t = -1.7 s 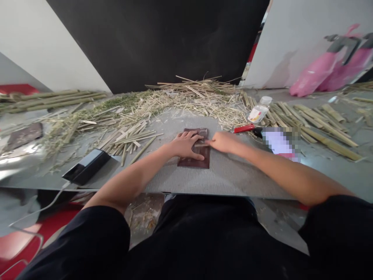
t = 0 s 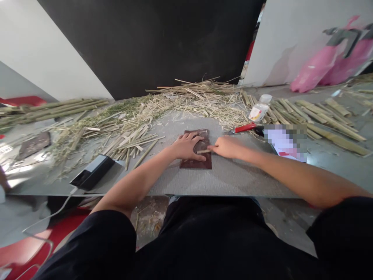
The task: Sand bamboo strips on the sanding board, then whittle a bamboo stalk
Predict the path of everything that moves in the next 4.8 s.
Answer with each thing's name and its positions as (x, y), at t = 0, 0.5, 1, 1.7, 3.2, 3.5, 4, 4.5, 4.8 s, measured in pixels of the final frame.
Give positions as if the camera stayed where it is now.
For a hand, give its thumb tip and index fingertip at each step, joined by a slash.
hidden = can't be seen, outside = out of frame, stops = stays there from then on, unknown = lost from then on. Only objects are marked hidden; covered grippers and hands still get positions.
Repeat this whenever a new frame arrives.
short flat bamboo strip: (204, 152) (206, 143) (205, 146) (204, 145) (202, 143) (201, 145) (203, 142) stops
right hand: (207, 145)/(219, 152) (210, 138)/(220, 145) (214, 144)/(217, 148) (214, 146)/(212, 146) (207, 148)/(206, 153) (208, 147)/(206, 153) (209, 147)/(205, 151) (210, 148)/(207, 153) (212, 149)/(208, 153)

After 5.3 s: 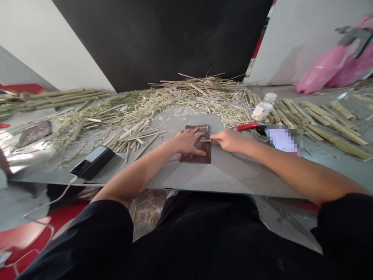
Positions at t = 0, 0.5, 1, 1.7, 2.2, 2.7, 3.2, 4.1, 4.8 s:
short flat bamboo strip: (206, 140) (206, 140) (207, 141) (207, 141) (207, 142) (203, 150) (203, 147) (210, 148) (207, 140)
left hand: (205, 157)/(206, 134) (205, 157)/(205, 133) (206, 158)/(205, 134) (205, 158)/(206, 135) (205, 158)/(206, 134) (204, 157)/(206, 134) (205, 157)/(206, 134) (205, 157)/(205, 133) (201, 137)/(198, 144)

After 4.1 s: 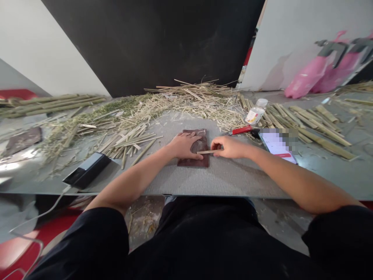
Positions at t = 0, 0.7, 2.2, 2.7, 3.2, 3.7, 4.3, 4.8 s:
short flat bamboo strip: (207, 152) (205, 144) (199, 151) (200, 145) stops
left hand: (203, 160)/(202, 136) (198, 141)/(195, 147) (202, 160)/(202, 141) stops
right hand: (214, 154)/(215, 153) (212, 146)/(210, 146) (209, 149)/(206, 153) (209, 148)/(207, 152) (211, 147)/(208, 150) (211, 147)/(208, 151) stops

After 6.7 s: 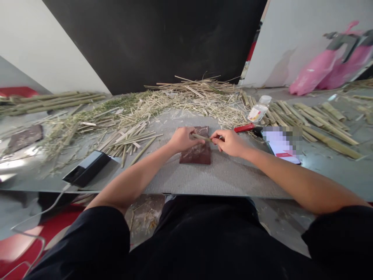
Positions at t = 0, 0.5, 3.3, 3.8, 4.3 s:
left hand: (204, 142)/(194, 139) (196, 132)/(192, 140) (204, 159)/(204, 136) stops

